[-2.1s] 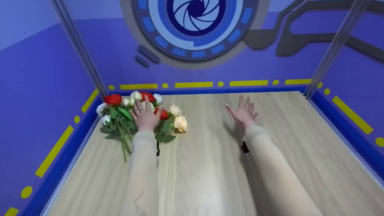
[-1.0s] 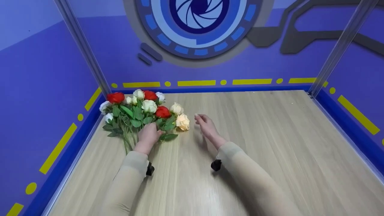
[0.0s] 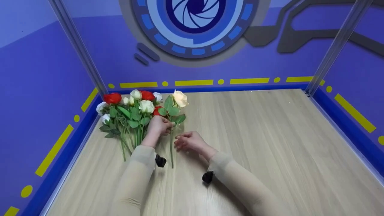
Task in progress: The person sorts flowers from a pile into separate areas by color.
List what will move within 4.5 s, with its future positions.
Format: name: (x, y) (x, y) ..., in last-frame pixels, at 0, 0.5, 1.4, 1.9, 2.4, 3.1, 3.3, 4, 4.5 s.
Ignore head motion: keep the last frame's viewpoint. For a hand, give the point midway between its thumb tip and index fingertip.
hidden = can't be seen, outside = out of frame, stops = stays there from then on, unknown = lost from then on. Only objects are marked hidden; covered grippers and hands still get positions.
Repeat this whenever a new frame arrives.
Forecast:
peach rose with leafy stem: (174, 116) (179, 111) (210, 102) (240, 99) (268, 99) (293, 107) (291, 109) (293, 111) (293, 112)
pale peach rose with long bare stem: (168, 118) (168, 118) (168, 118) (168, 118) (169, 121) (173, 119) (175, 118) (185, 115) (192, 113)
left hand: (176, 127) (184, 122) (169, 131) (164, 134) (164, 134) (176, 130) (179, 129) (190, 124) (197, 122)
right hand: (179, 141) (183, 140) (216, 126) (245, 121) (273, 120) (301, 124) (302, 127) (301, 126) (255, 116)

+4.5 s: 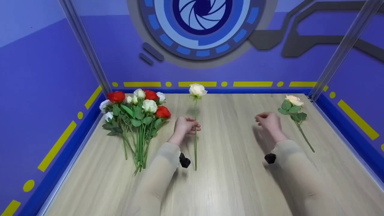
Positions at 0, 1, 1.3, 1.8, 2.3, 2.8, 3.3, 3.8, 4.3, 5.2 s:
pale peach rose with long bare stem: (196, 114) (208, 113) (209, 113) (226, 110) (252, 106) (279, 105) (303, 106) (314, 111) (313, 113) (308, 119)
cream-white rose with short stem: (147, 118) (147, 118) (147, 118) (147, 118) (147, 118) (147, 118) (146, 115) (146, 108) (159, 108) (187, 113)
left hand: (200, 123) (212, 121) (213, 122) (188, 124) (155, 129) (147, 135) (150, 132) (151, 121) (165, 122) (191, 126)
right hand: (258, 119) (211, 137) (213, 138) (230, 133) (256, 128) (280, 125) (305, 125) (318, 130) (319, 132) (316, 138)

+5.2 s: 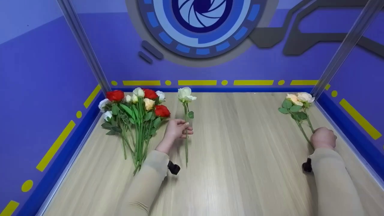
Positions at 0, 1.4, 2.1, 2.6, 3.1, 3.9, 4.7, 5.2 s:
cream-white rose with short stem: (187, 112) (199, 109) (207, 110) (215, 105) (242, 100) (270, 107) (268, 111) (269, 111)
small white tulip: (140, 107) (140, 107) (140, 107) (140, 107) (140, 107) (140, 107) (141, 107) (149, 103)
left hand: (191, 125) (205, 121) (214, 121) (205, 120) (168, 122) (140, 131) (144, 131) (151, 125)
right hand: (317, 138) (250, 120) (214, 137) (223, 133) (247, 126) (274, 128) (275, 131) (264, 121)

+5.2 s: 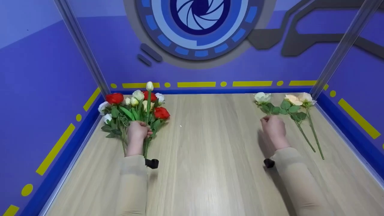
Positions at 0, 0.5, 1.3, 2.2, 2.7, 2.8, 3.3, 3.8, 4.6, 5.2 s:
small white tulip: (148, 106) (172, 102) (192, 106) (237, 107) (243, 112) stops
pale yellow tulip: (136, 113) (136, 113) (136, 113) (136, 113) (138, 116) (138, 117) (141, 115) (145, 110) (177, 107) (191, 109)
left hand: (151, 127) (178, 126) (197, 126) (143, 132) (141, 136) (141, 135) (142, 133) (149, 128) (185, 124) (200, 127)
right hand: (263, 122) (220, 129) (203, 140) (244, 134) (250, 136) (250, 136) (250, 137) (248, 131) (207, 138) (200, 144)

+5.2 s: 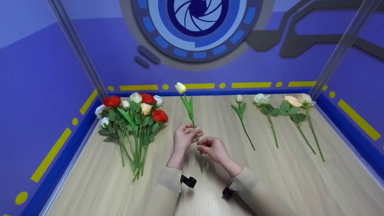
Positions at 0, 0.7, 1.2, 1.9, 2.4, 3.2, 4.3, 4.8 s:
pale yellow tulip: (190, 112) (224, 103) (242, 108) (240, 115) stops
white tulip with spread leaves: (128, 117) (128, 117) (128, 117) (129, 120) (130, 117) (155, 106) (191, 109) (211, 101)
left hand: (199, 130) (149, 131) (135, 139) (137, 139) (139, 136) (165, 126) (201, 131) (181, 126)
right hand: (200, 148) (230, 133) (248, 133) (251, 138) (252, 137) (236, 130) (202, 146) (216, 136)

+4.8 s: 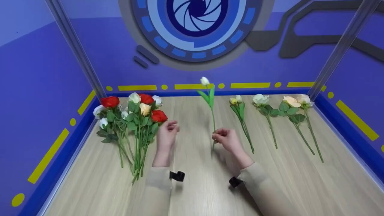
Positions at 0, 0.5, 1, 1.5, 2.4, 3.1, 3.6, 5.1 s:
white tulip with spread leaves: (211, 102) (237, 106) (242, 113) stops
cream-white rose with long stem: (135, 112) (135, 112) (135, 112) (134, 112) (140, 101) (182, 98) (192, 100) (270, 103)
left hand: (180, 127) (145, 132) (141, 140) (145, 137) (157, 129) (191, 127) (203, 130) (144, 144)
right hand: (215, 137) (239, 133) (245, 137) (247, 138) (241, 132) (211, 140) (203, 145) (277, 134)

